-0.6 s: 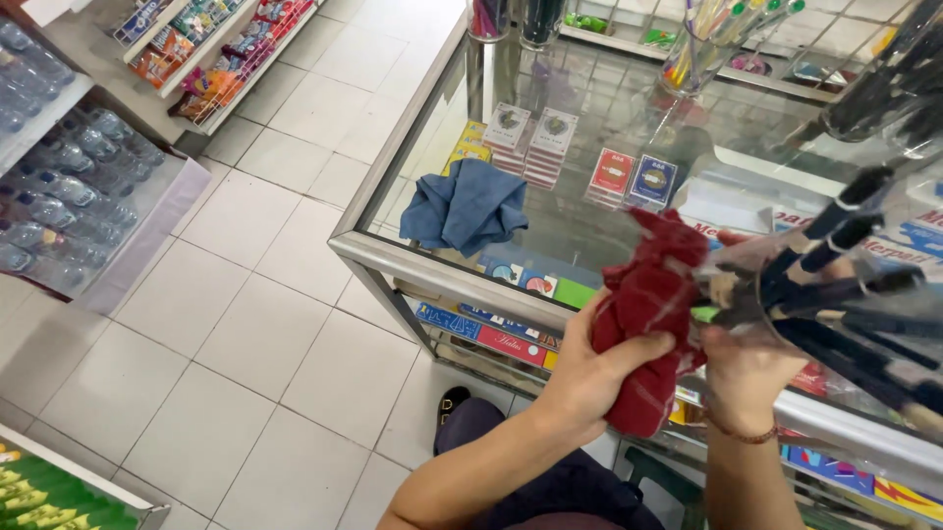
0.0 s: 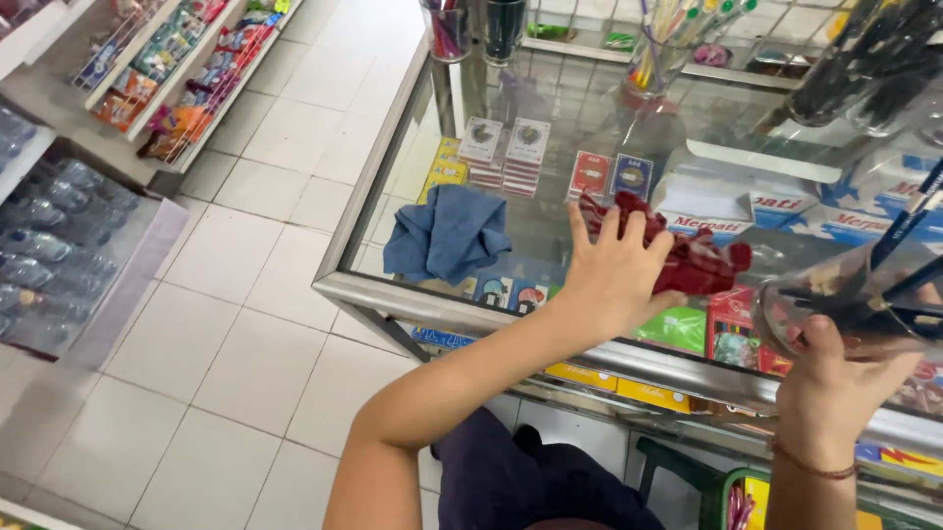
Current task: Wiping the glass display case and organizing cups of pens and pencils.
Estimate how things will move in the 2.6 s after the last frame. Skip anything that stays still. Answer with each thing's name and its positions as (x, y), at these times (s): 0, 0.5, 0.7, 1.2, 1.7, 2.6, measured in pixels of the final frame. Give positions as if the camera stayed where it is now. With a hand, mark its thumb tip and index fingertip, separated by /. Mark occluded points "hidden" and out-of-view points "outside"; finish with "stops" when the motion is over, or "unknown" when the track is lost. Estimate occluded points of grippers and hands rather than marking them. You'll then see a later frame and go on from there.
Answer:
red striped cloth: (670, 253) (630, 267) stops
wide clear cup of blue pencils: (852, 302) (747, 236) (690, 231) (681, 238) (678, 224) (676, 227)
small clear cup of dark pencils: (502, 29) (502, 29) (517, 0) (596, 75) (592, 94) (592, 94)
cup of pink and red pens: (448, 29) (448, 29) (448, 29) (448, 29) (448, 29) (496, 135)
left hand: (679, 302)/(665, 236) (507, 69)/(518, 10) (505, 42)/(510, 18) (565, 121)/(572, 108) (535, 115)/(567, 75) (474, 142)/(473, 127)
right hand: (809, 314)/(890, 290) (719, 263)/(755, 228) (665, 255)/(690, 219) (638, 261)/(693, 226) (635, 250)/(692, 218) (639, 249)/(705, 218)

